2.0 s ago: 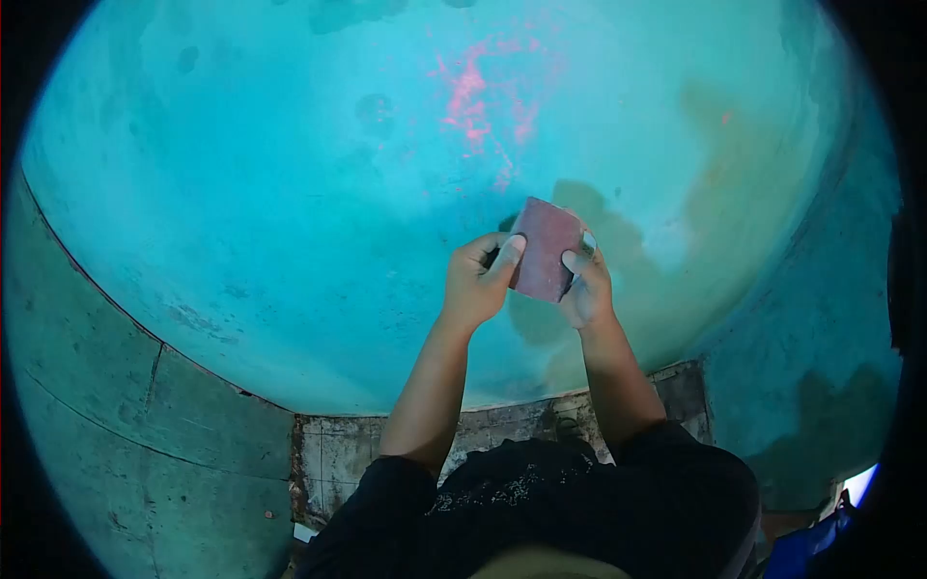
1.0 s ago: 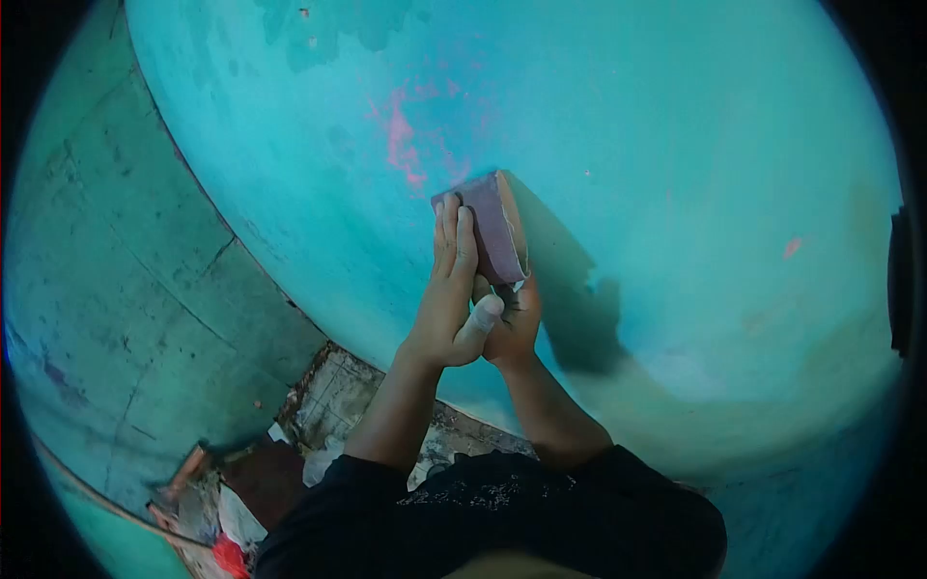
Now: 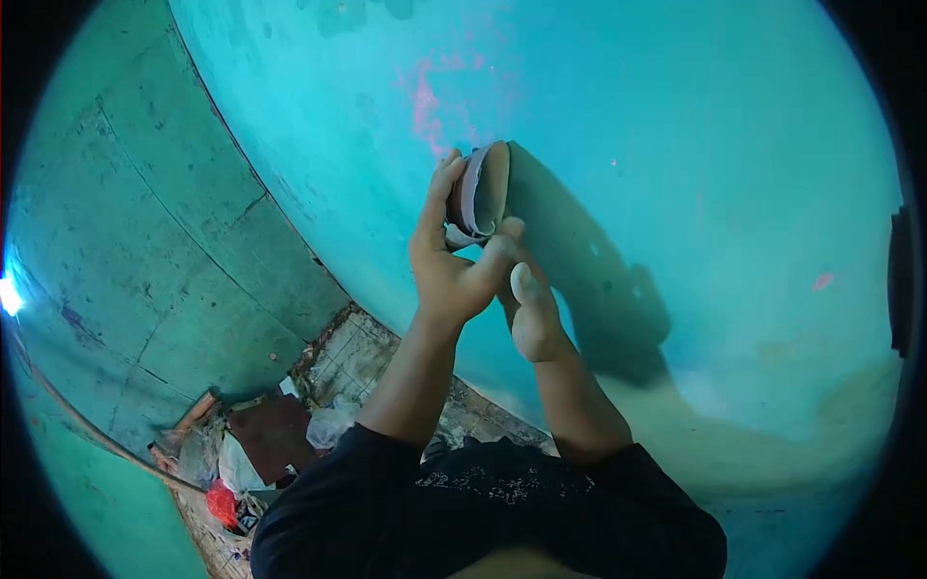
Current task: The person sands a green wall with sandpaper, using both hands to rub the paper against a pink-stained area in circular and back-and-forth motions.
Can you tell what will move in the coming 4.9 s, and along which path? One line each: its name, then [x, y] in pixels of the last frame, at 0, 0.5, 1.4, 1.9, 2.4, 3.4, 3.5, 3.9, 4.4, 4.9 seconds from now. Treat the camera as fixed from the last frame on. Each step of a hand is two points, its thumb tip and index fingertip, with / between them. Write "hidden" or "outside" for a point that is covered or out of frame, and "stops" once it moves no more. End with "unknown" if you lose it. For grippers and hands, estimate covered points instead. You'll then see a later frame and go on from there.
folded maroon sandpaper: [477, 194] [463, 220] [435, 249] [427, 177] [452, 175] [430, 93] [433, 95] [426, 68] [409, 94] [481, 202]
left hand: [507, 226]/[462, 160] [481, 250]/[455, 192] [415, 249]/[420, 189] [424, 216]/[433, 156] [489, 232]/[462, 156] [520, 159]/[432, 70] [521, 162]/[433, 77] [493, 109]/[424, 48] [455, 131]/[420, 82] [485, 222]/[481, 174]
right hand: [518, 260]/[488, 208] [491, 263]/[483, 213] [439, 297]/[444, 236] [453, 225]/[445, 177] [502, 221]/[503, 183] [539, 227]/[534, 218] [538, 226]/[532, 219] [537, 229]/[530, 224] [532, 224]/[525, 214] [526, 222]/[523, 213]

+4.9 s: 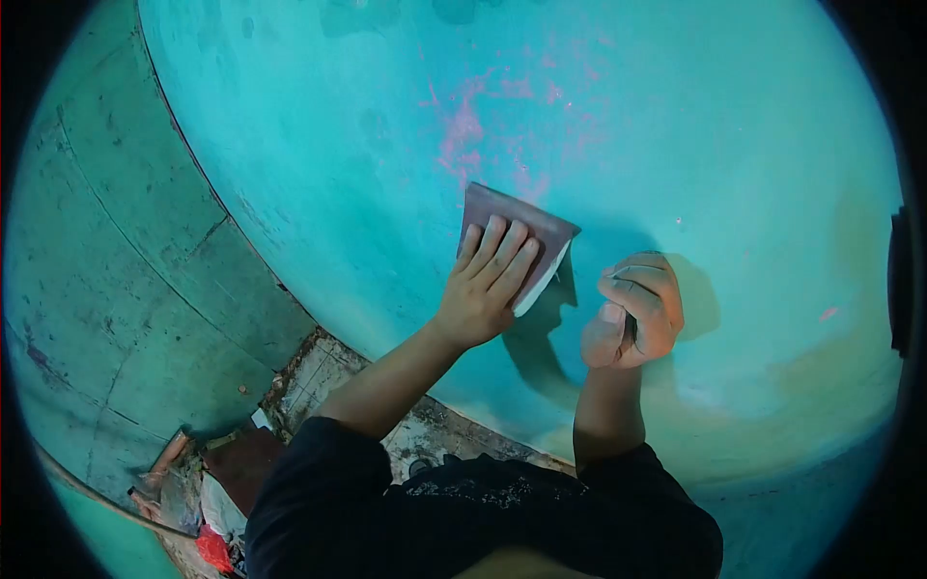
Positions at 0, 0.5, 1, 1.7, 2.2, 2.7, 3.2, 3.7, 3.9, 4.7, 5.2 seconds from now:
folded maroon sandpaper: [513, 246] [413, 139] [503, 237] [397, 110] [495, 234] [476, 172] [463, 171] [490, 260] [467, 182] [462, 155] [494, 239]
left hand: [511, 265]/[520, 218] [484, 193]/[474, 144] [488, 270]/[515, 238] [431, 152]/[415, 95] [500, 277]/[518, 250] [490, 219]/[505, 185] [463, 219]/[482, 186] [473, 286]/[505, 272] [471, 236]/[494, 203] [468, 213]/[471, 158] [461, 253]/[501, 249]
right hand: [607, 289]/[604, 280] [608, 292]/[605, 283] [600, 294]/[598, 286] [573, 280]/[582, 283] [571, 261]/[585, 255] [588, 258]/[606, 256] [584, 259]/[603, 253] [585, 255]/[595, 253] [586, 254]/[585, 252] [590, 252]/[591, 254] [594, 256]/[598, 258]

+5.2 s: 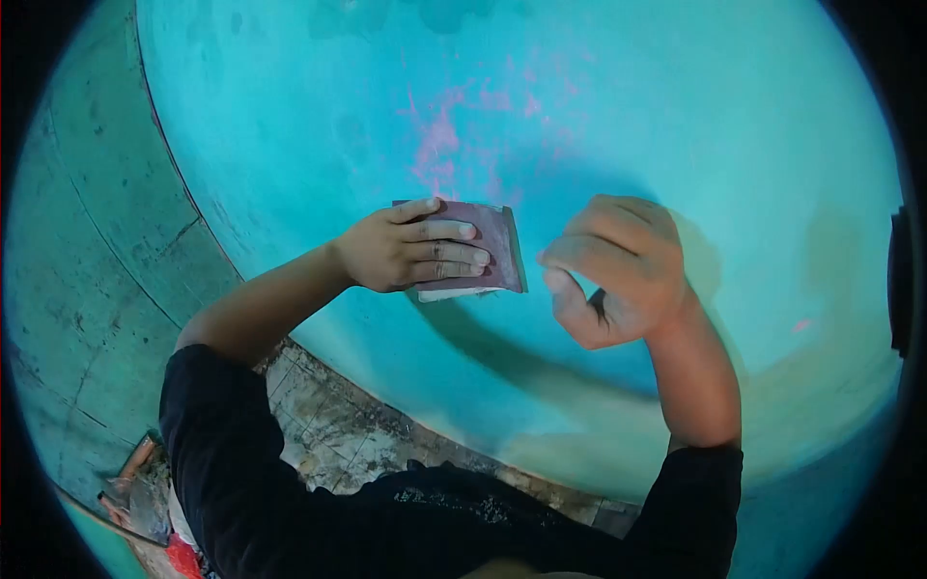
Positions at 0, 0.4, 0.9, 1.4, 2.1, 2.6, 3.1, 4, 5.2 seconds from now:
folded maroon sandpaper: [461, 249] [385, 91] [453, 254] [470, 208] [470, 271] [422, 151] [454, 201] [455, 239] [464, 211]
left hand: [427, 262]/[467, 259] [404, 168]/[424, 122] [425, 269]/[463, 262] [445, 251]/[484, 230] [437, 283]/[477, 280] [433, 202]/[449, 163] [433, 239]/[466, 216] [432, 273]/[460, 248] [455, 253]/[475, 222]

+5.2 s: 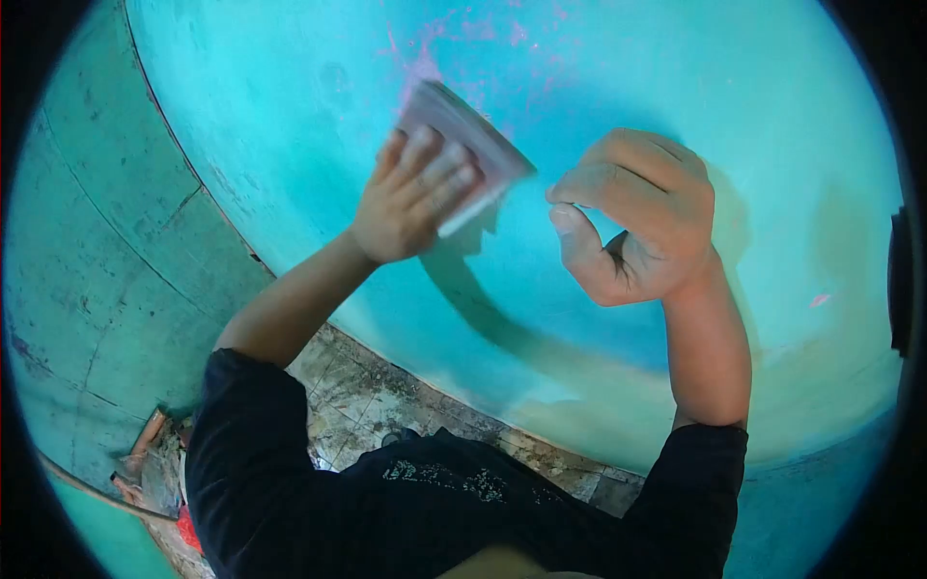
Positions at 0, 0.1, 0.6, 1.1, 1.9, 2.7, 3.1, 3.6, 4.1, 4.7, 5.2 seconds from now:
folded maroon sandpaper: [458, 155] [488, 213] [406, 133] [473, 247] [423, 147] [464, 198] [474, 216] [447, 150] [449, 171] [463, 226] [400, 99]
left hand: [450, 201]/[469, 166] [459, 241]/[496, 221] [418, 178]/[408, 132] [446, 264]/[480, 253] [411, 184]/[431, 158] [452, 235]/[483, 209] [452, 242]/[487, 218] [438, 193]/[463, 157] [430, 206]/[461, 174] [438, 246]/[476, 225] [422, 160]/[429, 113]

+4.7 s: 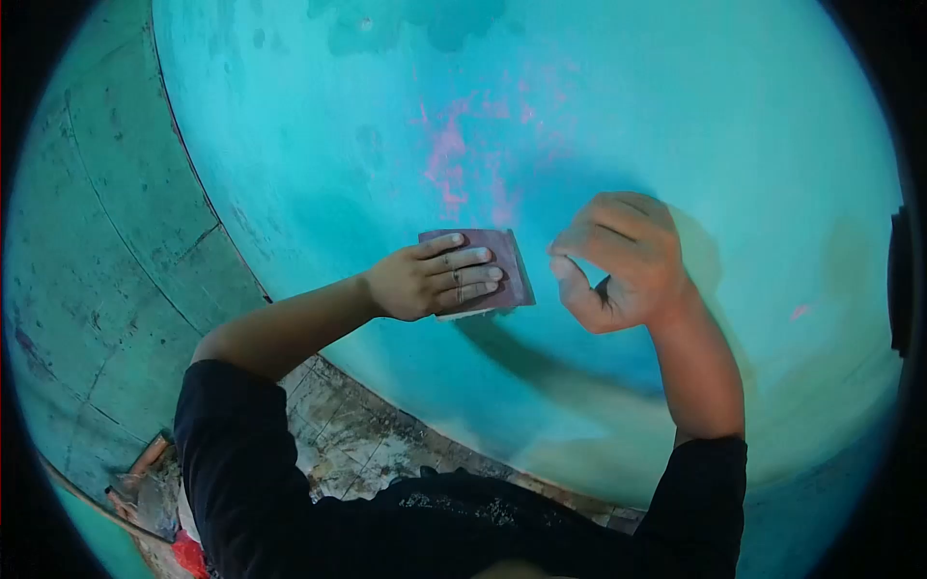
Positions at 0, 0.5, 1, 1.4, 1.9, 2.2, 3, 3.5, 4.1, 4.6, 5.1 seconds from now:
folded maroon sandpaper: [477, 271] [425, 160] [474, 250] [465, 188] [467, 180] [416, 121] [458, 202] [463, 242] [465, 267] [450, 203] [460, 227]
left hand: [455, 289]/[488, 270] [443, 213]/[450, 174] [453, 274]/[485, 263] [449, 222]/[475, 197] [458, 222]/[482, 190] [426, 171]/[435, 123] [438, 237]/[467, 214] [443, 271]/[477, 257] [439, 285]/[471, 269] [437, 251]/[464, 228] [440, 256]/[466, 232]
right hand: [564, 252]/[572, 258] [562, 252]/[571, 254] [572, 254]/[573, 255] [567, 255]/[576, 258] [563, 254]/[572, 257] [562, 245]/[564, 249] [550, 250]/[556, 252] [554, 246]/[559, 251] [548, 245]/[553, 249] [546, 245]/[552, 247] unknown

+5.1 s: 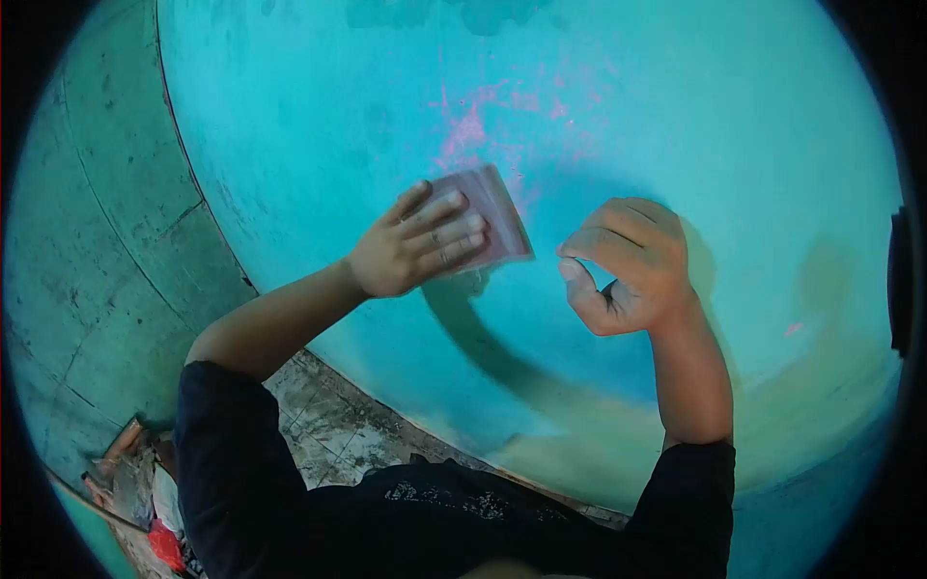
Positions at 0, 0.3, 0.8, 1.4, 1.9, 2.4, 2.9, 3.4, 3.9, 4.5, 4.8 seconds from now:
folded maroon sandpaper: [469, 221] [449, 175] [481, 257] [475, 245] [454, 211] [435, 183] [474, 266] [455, 227] [420, 194] [422, 190] [451, 234]
left hand: [445, 250]/[477, 228] [429, 220]/[456, 192] [451, 278]/[486, 273] [447, 265]/[479, 246] [428, 243]/[457, 223] [428, 233]/[450, 207] [449, 285]/[477, 271] [435, 256]/[459, 239] [417, 243]/[439, 221] [417, 235]/[437, 212] [426, 260]/[452, 242]

